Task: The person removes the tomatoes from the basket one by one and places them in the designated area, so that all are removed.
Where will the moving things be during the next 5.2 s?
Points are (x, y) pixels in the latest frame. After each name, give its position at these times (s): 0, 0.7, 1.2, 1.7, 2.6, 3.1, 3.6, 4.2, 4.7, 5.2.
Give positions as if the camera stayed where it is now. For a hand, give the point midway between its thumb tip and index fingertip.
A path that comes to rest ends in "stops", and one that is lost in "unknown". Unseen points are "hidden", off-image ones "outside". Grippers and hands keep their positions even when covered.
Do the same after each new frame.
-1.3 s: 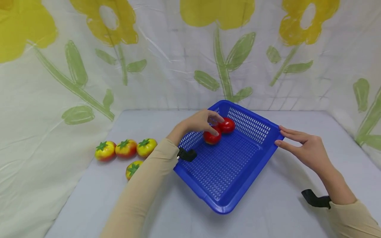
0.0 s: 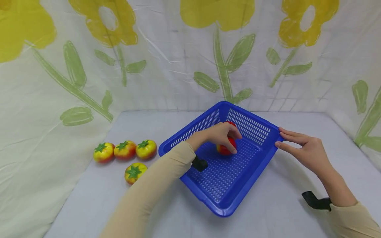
red and yellow tomato: (226, 147) (227, 153) (229, 154) stops
left hand: (237, 145) (236, 148) (235, 150) stops

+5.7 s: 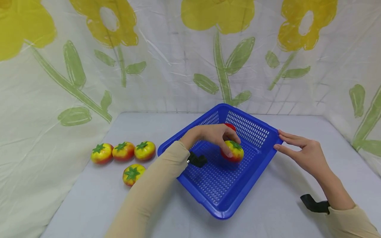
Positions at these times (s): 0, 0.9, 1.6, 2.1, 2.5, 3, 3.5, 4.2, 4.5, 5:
red and yellow tomato: (233, 151) (214, 138) (193, 131) (154, 135) (118, 149) (108, 161) (111, 169) (112, 172) stops
left hand: (234, 150) (215, 137) (193, 129) (152, 133) (116, 147) (105, 160) (109, 167) (112, 168) (109, 168) (103, 162)

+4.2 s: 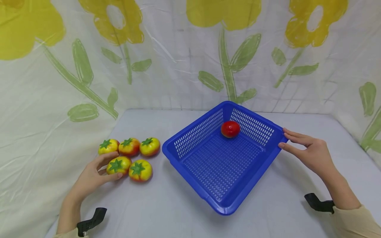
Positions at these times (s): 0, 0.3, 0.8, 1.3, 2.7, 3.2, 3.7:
left hand: (118, 164) (116, 163) (110, 157) (109, 154) (125, 148) (178, 134) (214, 120)

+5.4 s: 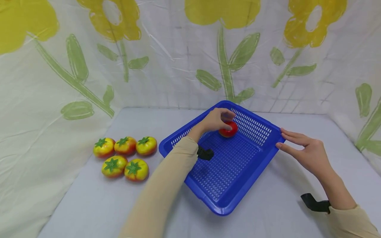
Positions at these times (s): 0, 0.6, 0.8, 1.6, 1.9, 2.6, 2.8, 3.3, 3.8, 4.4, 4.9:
red and yellow tomato: (228, 129) (228, 128) (229, 128) (231, 131) (231, 131) (232, 132) (233, 131) (234, 128) (235, 126) stops

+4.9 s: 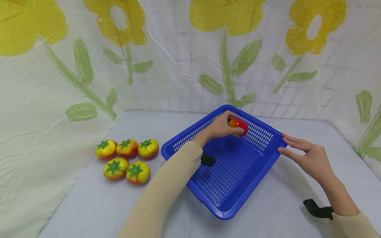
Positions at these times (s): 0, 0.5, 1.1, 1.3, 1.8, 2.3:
red and yellow tomato: (239, 128) (239, 125) (240, 123) (241, 122) (242, 119) (239, 116)
left hand: (237, 124) (240, 124) (241, 121) (241, 120) (242, 116) (241, 112)

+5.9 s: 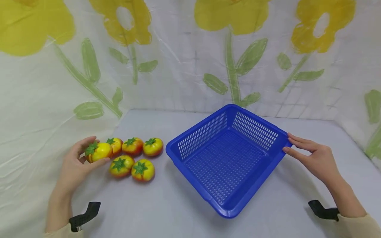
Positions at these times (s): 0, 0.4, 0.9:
red and yellow tomato: (99, 153) (98, 164) (100, 165)
left hand: (99, 148) (99, 159) (100, 161)

